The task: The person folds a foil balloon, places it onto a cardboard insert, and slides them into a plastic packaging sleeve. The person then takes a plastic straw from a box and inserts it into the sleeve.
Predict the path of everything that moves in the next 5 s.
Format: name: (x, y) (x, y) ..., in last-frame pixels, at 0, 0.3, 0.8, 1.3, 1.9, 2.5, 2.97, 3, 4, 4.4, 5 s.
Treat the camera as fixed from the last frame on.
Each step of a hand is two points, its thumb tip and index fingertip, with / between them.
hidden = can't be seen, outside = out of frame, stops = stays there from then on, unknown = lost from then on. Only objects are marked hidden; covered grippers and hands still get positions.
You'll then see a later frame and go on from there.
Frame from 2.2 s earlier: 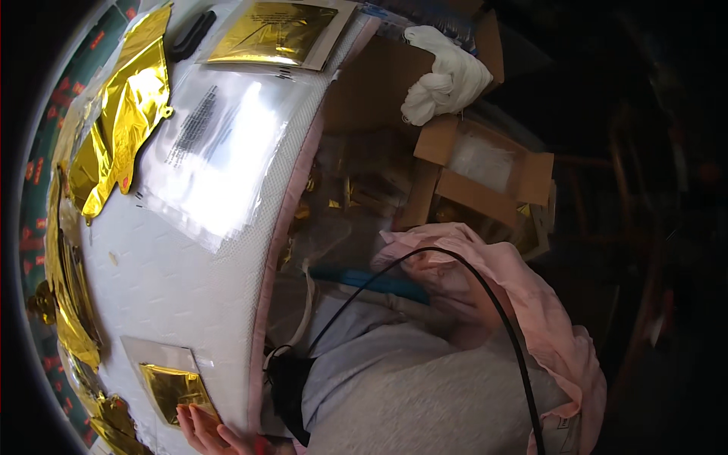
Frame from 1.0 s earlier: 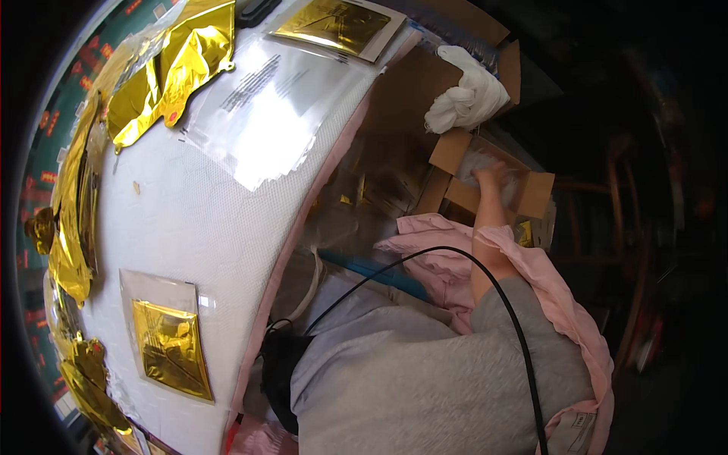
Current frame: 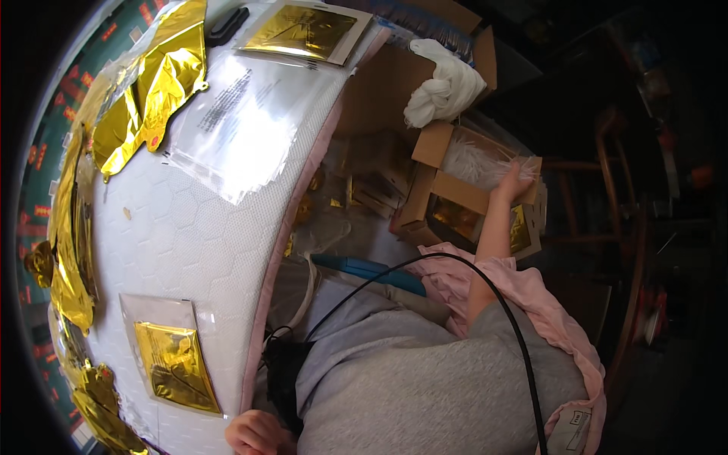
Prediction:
bunch of white plastic straws: (518, 172) (525, 163) (283, 66) (97, 200) (100, 240) stops
thin translucent plastic scrap: hidden hidden hidden hidden hidden (141, 233) outside outside hidden hidden hidden
left hand: outside/(264, 449) outside/(262, 452) outside outside outside outside/(259, 454) outside/(252, 454) outside/(252, 453) (233, 432)/(234, 431) (230, 439)/(235, 433) (233, 416)/(221, 419)
right hand: (511, 160)/(522, 160) (532, 151)/(535, 148) (344, 19)/(331, 23) (97, 175)/(111, 162) (112, 184)/(115, 155) (138, 235)/(138, 226) outside outside/(171, 2) (123, 128)/(126, 125) (110, 188)/(118, 184) (114, 197)/(124, 198)

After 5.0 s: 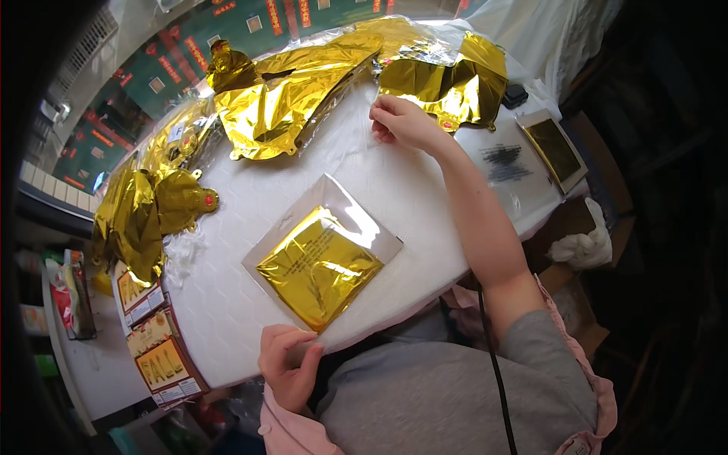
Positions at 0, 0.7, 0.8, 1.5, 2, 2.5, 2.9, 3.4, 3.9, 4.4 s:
single white plastic straw: (366, 139) (397, 280) (400, 279) (365, 250) hidden hidden hidden hidden hidden hidden
thin clear adhesive backing strip: hidden hidden hidden hidden hidden hidden (378, 303) (382, 303) (382, 309) (446, 303)
left hand: (317, 343)/(305, 336) (331, 318)/(327, 295) (330, 318)/(327, 297) (334, 321)/(330, 306) (330, 322)/(330, 304) (331, 321)/(337, 292) unknown
right hand: (371, 114)/(372, 122) (422, 287)/(419, 277) (425, 282)/(425, 273) (387, 281)/(397, 268) (399, 278)/(401, 270) (415, 284)/(414, 278) (416, 281)/(413, 275) (412, 283)/(412, 275) (424, 310)/(414, 296) (481, 299)/(483, 295)

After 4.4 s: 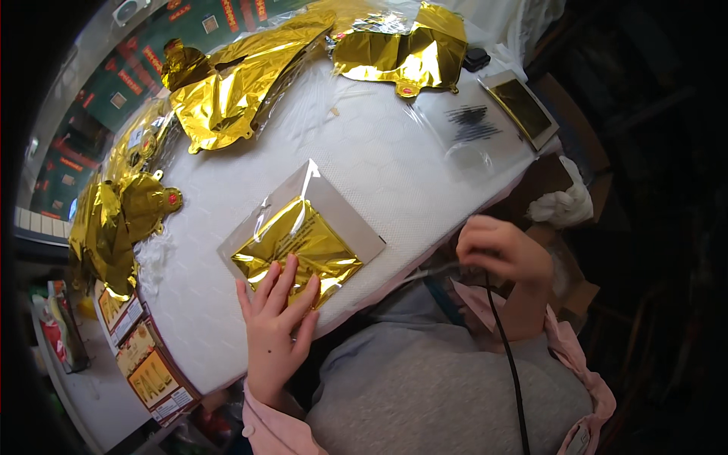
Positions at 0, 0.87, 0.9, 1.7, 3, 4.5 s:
gold foil balloon in clear sleeve with cardboard insert: (301, 238) (304, 240) (300, 242) (299, 278) (395, 236) (519, 109)
left hand: (309, 313)/(315, 282) (320, 344)/(298, 302) (315, 343)/(294, 306) (291, 355)/(285, 345) (226, 364)/(212, 338) (280, 369)/(275, 362)
right hand: (467, 263)/(468, 259) (454, 248)/(458, 244) (454, 248)/(460, 244) (379, 295)/(383, 289) (474, 227)/(475, 210) (479, 342)/(470, 334)

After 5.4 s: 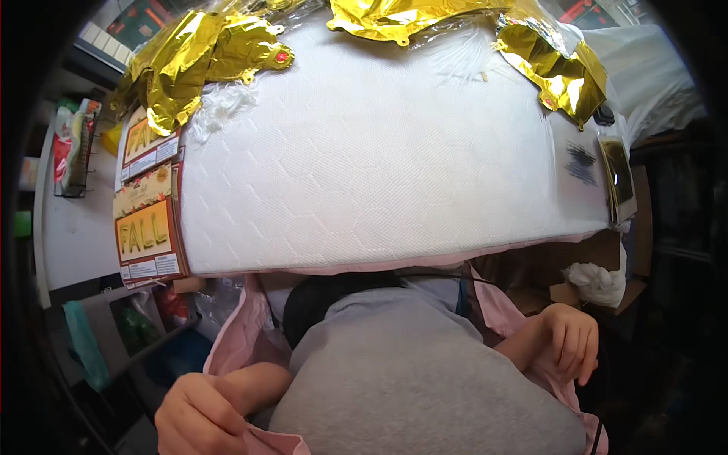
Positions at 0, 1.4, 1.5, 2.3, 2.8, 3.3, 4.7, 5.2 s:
left hand: outside (114, 380)/(87, 292) (98, 410)/(50, 306) unknown
right hand: (603, 356)/(601, 370) outside outside outside outside unknown

